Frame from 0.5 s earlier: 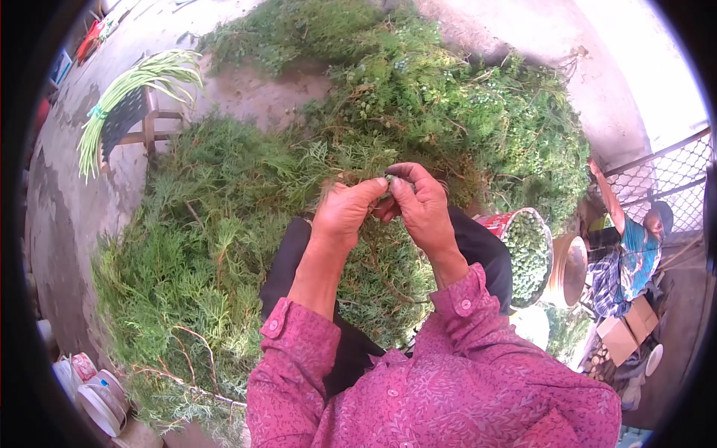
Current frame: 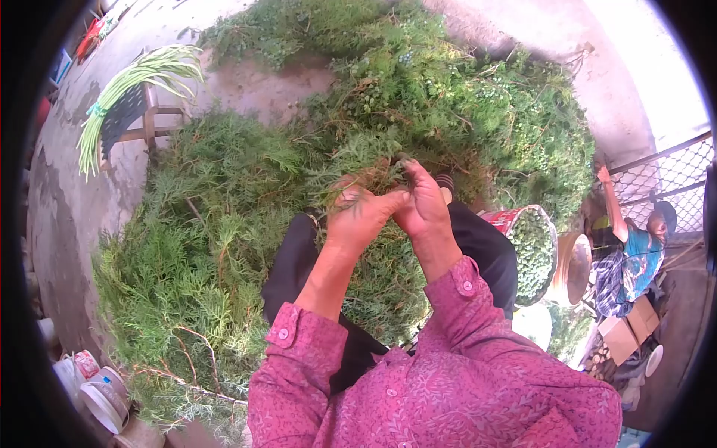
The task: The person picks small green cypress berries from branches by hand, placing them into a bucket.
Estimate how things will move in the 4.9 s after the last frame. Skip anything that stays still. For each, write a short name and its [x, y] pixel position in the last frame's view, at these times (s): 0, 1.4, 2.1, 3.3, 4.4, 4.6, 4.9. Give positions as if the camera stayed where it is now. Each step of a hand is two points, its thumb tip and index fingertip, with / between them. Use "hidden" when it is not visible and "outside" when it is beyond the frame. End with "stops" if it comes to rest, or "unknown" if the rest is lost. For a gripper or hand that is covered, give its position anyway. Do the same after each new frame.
leafy cypress sprig: [361, 168] [356, 172] [356, 167] [448, 219] [435, 205] [434, 200] [429, 194]
left hand: [404, 190]/[396, 172] [377, 189]/[360, 183] [377, 174]/[361, 174] [465, 245]/[458, 237] [436, 195]/[428, 197] [431, 191]/[424, 197] [431, 189]/[423, 193]
right hand: [405, 163]/[398, 153] [427, 249]/[433, 251] [422, 218]/[420, 222] [503, 234]/[508, 233] [520, 242]/[515, 230] [487, 223]/[484, 199] [481, 201]/[472, 187]

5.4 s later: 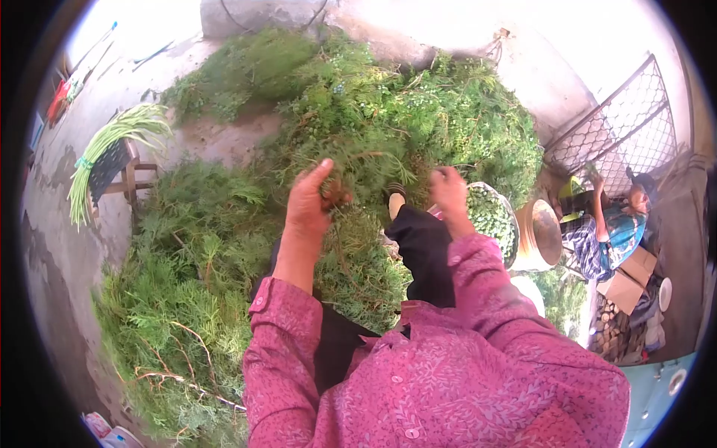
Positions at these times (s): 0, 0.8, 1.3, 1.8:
leafy cypress sprig: [345, 162] [319, 166] [374, 94] hidden
left hand: [328, 159]/[332, 167] [303, 149]/[310, 154] [353, 199]/[340, 196] [336, 212]/[326, 207]
right hand: [437, 173]/[439, 170] [336, 211]/[331, 186] [367, 101]/[368, 98] [296, 168]/[299, 165]

